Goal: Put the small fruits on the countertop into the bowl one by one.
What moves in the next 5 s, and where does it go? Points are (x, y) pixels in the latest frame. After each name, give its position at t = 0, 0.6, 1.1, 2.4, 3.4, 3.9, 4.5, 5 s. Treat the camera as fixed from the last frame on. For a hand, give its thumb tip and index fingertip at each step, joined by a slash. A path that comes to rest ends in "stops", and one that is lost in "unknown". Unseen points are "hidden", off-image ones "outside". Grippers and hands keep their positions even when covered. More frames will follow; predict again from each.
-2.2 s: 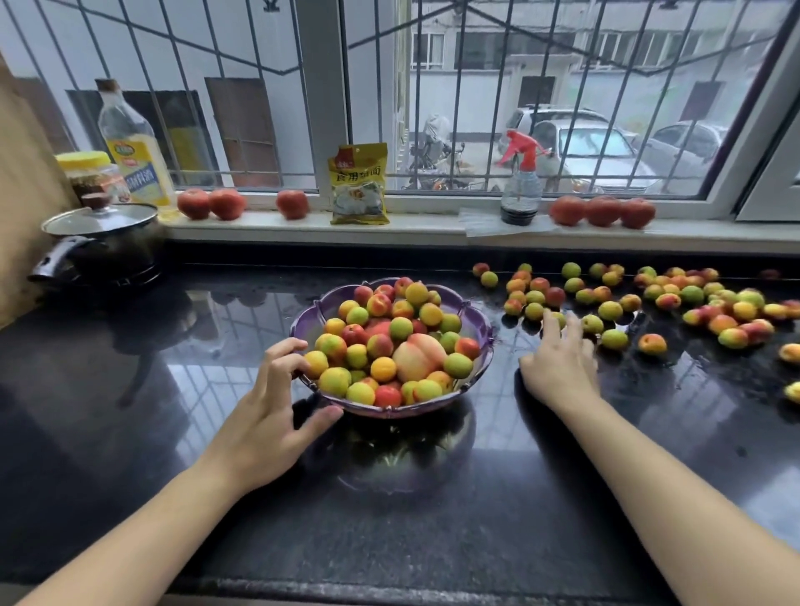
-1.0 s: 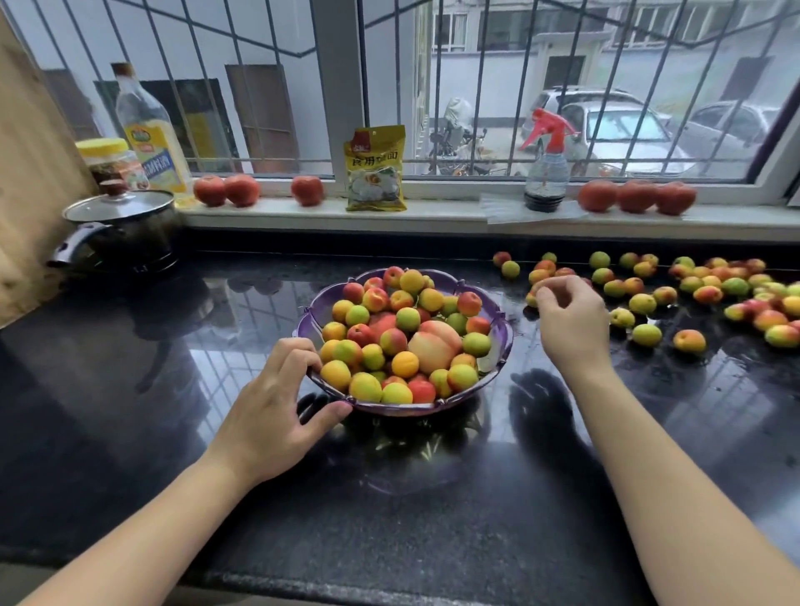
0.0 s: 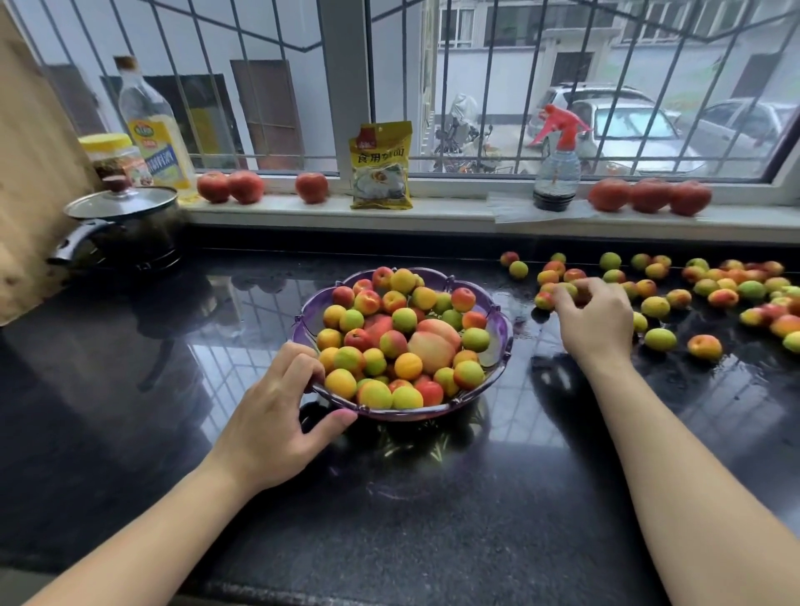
small yellow-orange fruit: (564, 292) (434, 297) stops
small red-yellow fruit: hidden hidden (547, 291) (413, 274) stops
small green blushed fruit: hidden hidden (568, 291) (573, 288) (363, 304) (343, 333) stops
small yellow fruit: hidden hidden hidden (539, 291) (539, 291) (539, 296) (539, 301) (524, 252)
left hand: (351, 407)/(325, 383) (353, 409)/(323, 386) (354, 407)/(324, 385) (354, 408)/(323, 384) (354, 412)/(322, 385) (344, 400)/(321, 386) (369, 398)/(338, 383) (371, 399)/(340, 385)
right hand: (557, 286)/(568, 289) (543, 299)/(534, 290) (524, 311)/(533, 291) (547, 311)/(553, 285) (356, 305)/(351, 288) (503, 294)/(490, 296) (520, 302)/(527, 293) (516, 252)/(530, 228)

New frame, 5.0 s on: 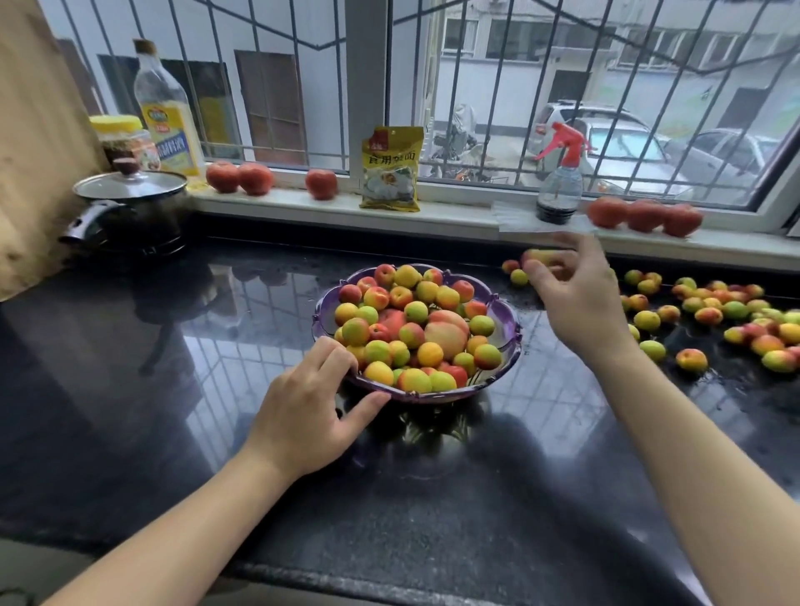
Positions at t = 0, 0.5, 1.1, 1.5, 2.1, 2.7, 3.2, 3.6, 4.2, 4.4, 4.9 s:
small yellow fruit: (535, 260) (443, 291) (399, 305) stops
small yellow-green fruit: (519, 277) (519, 277) (515, 281) (513, 283) (436, 327) (424, 343) stops
small red-green fruit: (510, 266) (510, 266) (510, 266) (510, 266) (510, 266) (510, 266) (503, 267) (508, 284) (483, 300) (458, 341) (465, 331)
right hand: (527, 260)/(541, 238) (440, 280)/(434, 271) (508, 298)/(516, 263) (512, 287)/(524, 278) (425, 325)/(421, 313) (508, 298)/(513, 278) (504, 279)/(513, 260) (515, 278)/(521, 262) (479, 293)/(477, 289) (463, 321)/(454, 307) (515, 312)/(508, 296)

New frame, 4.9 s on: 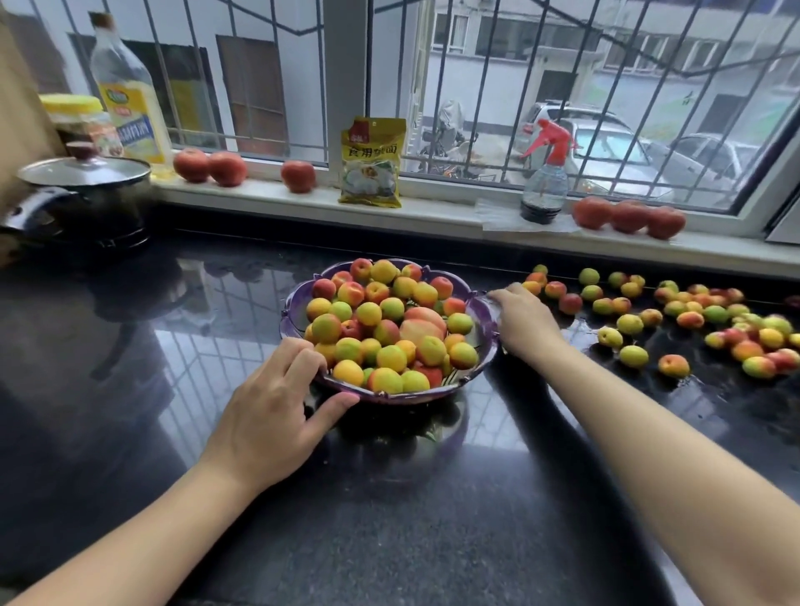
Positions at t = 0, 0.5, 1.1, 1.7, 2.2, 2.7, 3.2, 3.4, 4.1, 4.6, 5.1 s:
purple fruit bowl: (389, 332) (389, 332) (389, 332) (389, 332) (389, 332) (389, 332) (389, 332) (389, 332) (394, 314) (396, 311) (385, 317)
small orange fruit: (524, 291) (522, 292) (545, 320) (462, 348) stops
small dark red fruit: (570, 304) (570, 304) (570, 304) (570, 304) (571, 304) (571, 304) (454, 300) (438, 324) (359, 339) stops
small red-orange fruit: (555, 290) (555, 290) (555, 290) (555, 290) (555, 290) (555, 290) (555, 290) (555, 290) (555, 290) (553, 290) (459, 323)
left hand: (352, 390)/(322, 376) (350, 389)/(320, 377) (350, 392)/(321, 377) (351, 391)/(319, 378) (379, 371)/(345, 365) (379, 369)/(346, 361) (368, 361)/(346, 361) (365, 359)/(347, 353) (316, 329)/(311, 314) (317, 330)/(315, 314) (321, 330)/(316, 309)
right hand: (497, 315)/(490, 298) (522, 300)/(521, 293) (541, 325)/(546, 303) (477, 335)/(467, 325) (535, 322)/(543, 297) (559, 309)/(578, 297) (451, 312)/(444, 294) (435, 333)/(433, 305) (519, 319)/(535, 296) (540, 299)/(557, 285) (431, 320)/(434, 311)

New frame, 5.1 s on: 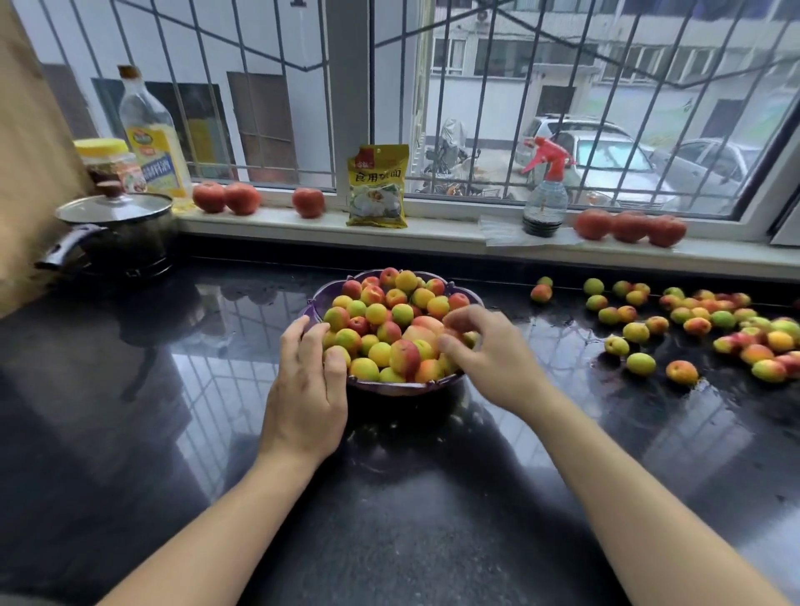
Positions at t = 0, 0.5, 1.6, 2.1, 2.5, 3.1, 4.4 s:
purple fruit bowl: (395, 332) (397, 336) (410, 344) (452, 338) stops
small red-orange fruit: (465, 336) (528, 332) stops
small orange-green fruit: (541, 294) (541, 294) (530, 293) (438, 327) (456, 335) stops
left hand: (335, 347)/(330, 327) (307, 329)/(317, 338) (317, 334)/(334, 315) (337, 329)/(344, 321) (335, 332)/(346, 318) (364, 327)/(376, 307) (363, 333)/(374, 342)
right hand: (439, 334)/(441, 326) (512, 317)/(503, 315) (527, 299)/(531, 290) (428, 329)/(423, 312) (535, 314)/(521, 319) (542, 295)/(532, 278) (579, 331)/(566, 326)

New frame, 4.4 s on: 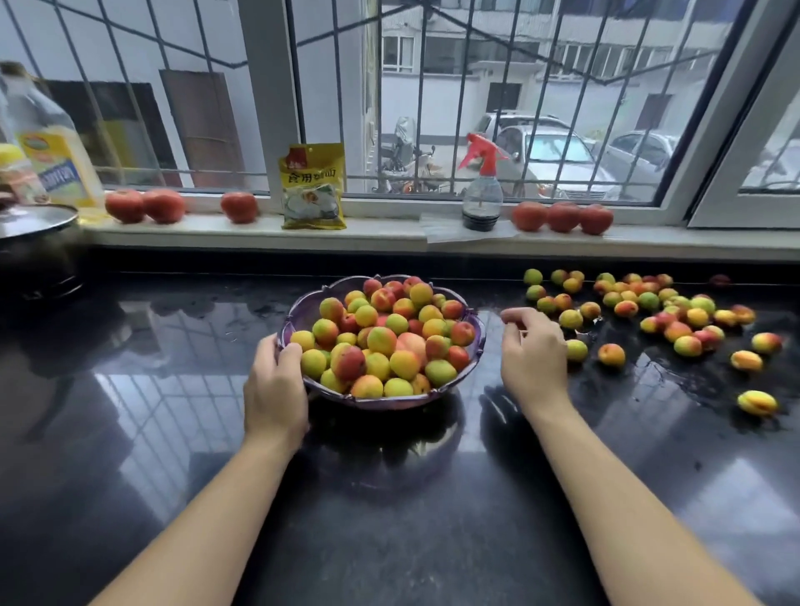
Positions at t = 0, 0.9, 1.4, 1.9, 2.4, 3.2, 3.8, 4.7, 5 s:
small lime-green fruit: (575, 350) (514, 313) (395, 388) stops
small yellow blushed fruit: (570, 320) hidden hidden hidden (462, 321) (402, 326) stops
small orange-red fruit: (611, 355) (611, 355) (611, 355) (611, 355) (611, 355) (611, 355) (627, 359) (429, 319) (426, 315)
left hand: (290, 345)/(305, 354) (292, 349)/(306, 363) (292, 349)/(306, 360) (289, 350)/(304, 360) (292, 349)/(308, 360) (273, 329)/(291, 344) (293, 353)/(319, 341) (301, 354)/(308, 337) (302, 344)/(329, 336)
right hand: (513, 325)/(502, 321) (506, 312)/(509, 308) (537, 328)/(528, 321) (560, 348)/(551, 333) (456, 329)/(472, 316) (488, 324)/(473, 344) (595, 367)/(608, 356) (437, 323)/(440, 299) (524, 336)/(517, 325)

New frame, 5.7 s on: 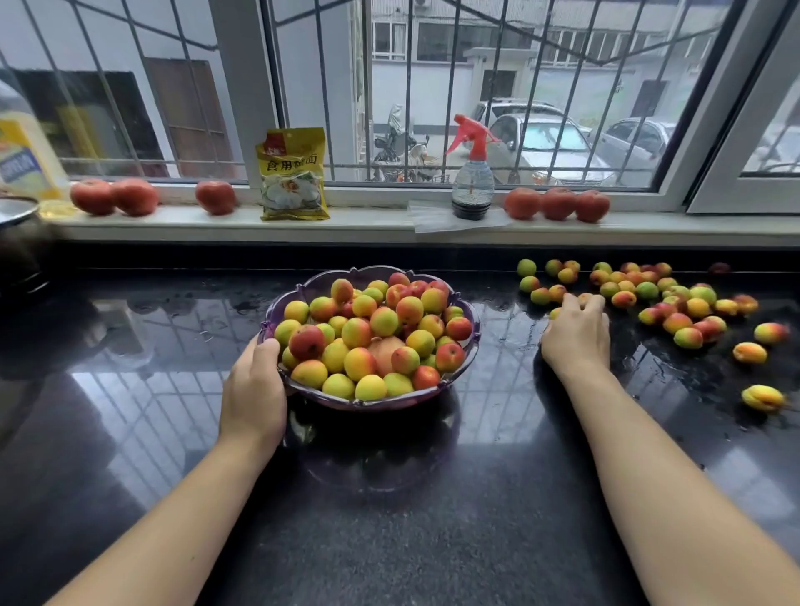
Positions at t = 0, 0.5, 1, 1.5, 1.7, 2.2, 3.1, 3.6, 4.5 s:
small yellow fruit: (558, 315) (470, 287) (381, 341) stops
small green fruit: (540, 296) hidden hidden hidden (525, 294) (490, 307) (407, 326) stops
small orange fruit: (558, 294) (558, 294) (558, 294) (558, 294) (558, 294) (558, 294) (553, 293) (551, 293) (491, 308)
right hand: (560, 323)/(568, 308) (461, 288)/(472, 271) (479, 292)/(470, 291) (502, 305)/(524, 278) (510, 304)/(527, 284) (504, 310)/(501, 280) (437, 268)/(435, 265) (524, 309)/(531, 284) (490, 310)/(481, 300)

